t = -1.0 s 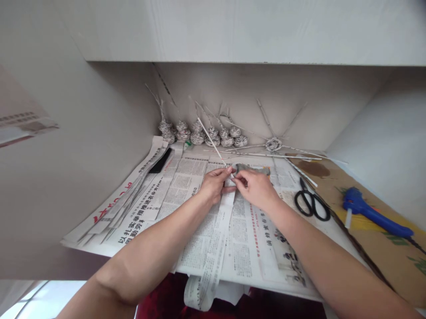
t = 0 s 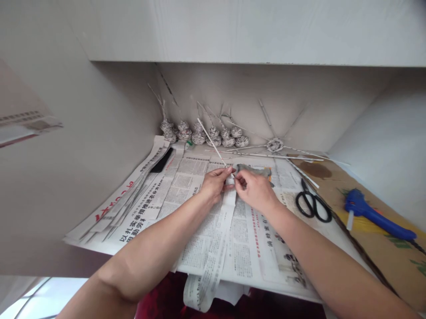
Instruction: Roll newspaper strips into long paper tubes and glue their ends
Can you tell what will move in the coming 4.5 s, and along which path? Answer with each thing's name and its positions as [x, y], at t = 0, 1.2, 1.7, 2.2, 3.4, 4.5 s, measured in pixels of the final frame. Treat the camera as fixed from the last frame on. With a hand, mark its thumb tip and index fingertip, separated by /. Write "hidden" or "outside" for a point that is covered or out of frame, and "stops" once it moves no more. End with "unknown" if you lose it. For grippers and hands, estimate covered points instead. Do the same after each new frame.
newspaper strip rolled into a thin tube: [228, 168] [245, 180] [246, 182] [247, 183] [250, 181] [252, 182]
left hand: [234, 167]/[235, 170] [254, 192]/[252, 196] [255, 195]/[254, 200] [255, 197]/[254, 201] [257, 199]/[255, 205] [259, 202]/[256, 205]
right hand: [237, 181]/[236, 180] [244, 172]/[239, 176] [244, 174]/[242, 177] [244, 173]/[248, 177] [247, 172]/[246, 175] [251, 168]/[247, 173]

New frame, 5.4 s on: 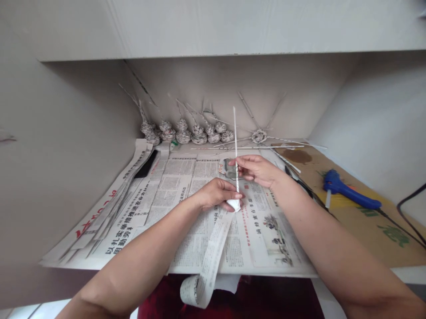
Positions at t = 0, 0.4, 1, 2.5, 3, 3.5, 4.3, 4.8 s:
newspaper strip rolled into a thin tube: [237, 174] [237, 173] [238, 175] [210, 163] [199, 155] [190, 152] [200, 158] [208, 161]
left hand: [245, 197]/[244, 199] [245, 199]/[245, 200] [245, 200]/[245, 201] [219, 162]/[220, 166] [206, 154]/[208, 156] [196, 149]/[198, 153] [209, 156]/[209, 161] [220, 163]/[221, 169]
right hand: [236, 159]/[232, 164] [235, 161]/[233, 165] [234, 158]/[233, 166] [222, 174]/[225, 178] [219, 219]/[219, 217] [213, 220]/[212, 219] [217, 226]/[228, 224] [222, 173]/[223, 172]

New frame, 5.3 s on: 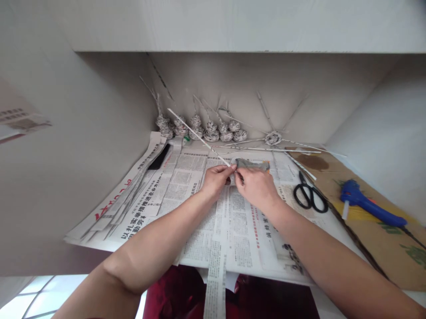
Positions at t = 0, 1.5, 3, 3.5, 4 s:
newspaper strip rolled into a thin tube: [223, 160] [225, 161] [226, 161] [243, 160] [243, 159]
left hand: [238, 164]/[235, 173] [230, 159]/[230, 164] [238, 167]/[236, 171] [253, 187]/[250, 188] [254, 189]/[250, 190]
right hand: [238, 173]/[239, 176] [237, 169]/[237, 172] [239, 173]/[234, 169] [242, 168]/[238, 172] [241, 170]/[240, 174]

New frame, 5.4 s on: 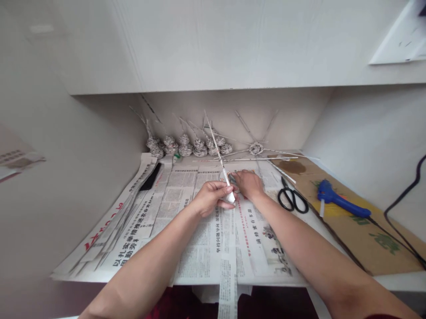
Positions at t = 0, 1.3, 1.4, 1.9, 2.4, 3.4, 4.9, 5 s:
newspaper strip rolled into a thin tube: [223, 168] [230, 165] [231, 166] [228, 162] [231, 159] [232, 160] [232, 150] [234, 148]
left hand: [233, 189]/[237, 190] [239, 200]/[239, 199] [238, 200]/[239, 199] [239, 200]/[240, 200] [239, 201]/[240, 200] stops

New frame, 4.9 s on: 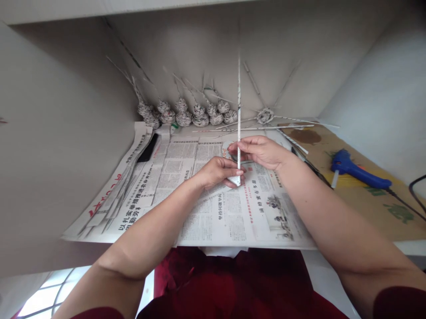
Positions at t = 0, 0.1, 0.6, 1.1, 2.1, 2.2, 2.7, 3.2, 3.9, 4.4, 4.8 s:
newspaper strip rolled into a thin tube: [239, 111] [242, 107] [244, 103] [247, 100] [255, 98] [256, 98] [262, 94] [281, 87] [294, 119] [285, 131] [285, 134]
left hand: [245, 173]/[246, 172] [245, 174]/[247, 173] [244, 173]/[246, 172] [243, 173]/[246, 170] [243, 173]/[246, 170] [243, 174]/[246, 170] [243, 173]/[245, 169] [236, 168]/[237, 162] [213, 143]/[211, 138] [204, 137]/[198, 133] [201, 134]/[199, 133]
right hand: [237, 144]/[233, 148] [237, 143]/[237, 147] [238, 140]/[234, 147] [240, 137]/[239, 143] [242, 136]/[238, 142] [243, 134]/[242, 141] [246, 133]/[243, 138] [249, 130]/[247, 133] [246, 129]/[248, 132] [238, 135]/[240, 136] [239, 132]/[242, 137]

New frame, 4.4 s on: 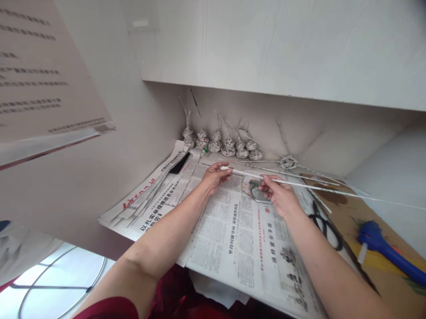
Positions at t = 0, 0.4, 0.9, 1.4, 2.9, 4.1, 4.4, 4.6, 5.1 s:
newspaper strip rolled into a thin tube: [310, 187] [309, 190] [307, 190] [301, 211] [248, 245] [246, 232] [244, 237] [241, 244] [248, 241]
left hand: [233, 170]/[228, 165] [231, 167]/[228, 165] [225, 162]/[224, 162] [208, 157]/[213, 160] [202, 155]/[207, 159] stops
right hand: [264, 177]/[265, 177] [265, 175]/[266, 180] [264, 175]/[265, 178] [228, 201]/[222, 202] [250, 252]/[252, 265] [246, 239]/[248, 249] [247, 237]/[247, 253] [243, 238]/[240, 256] [247, 243]/[239, 256]

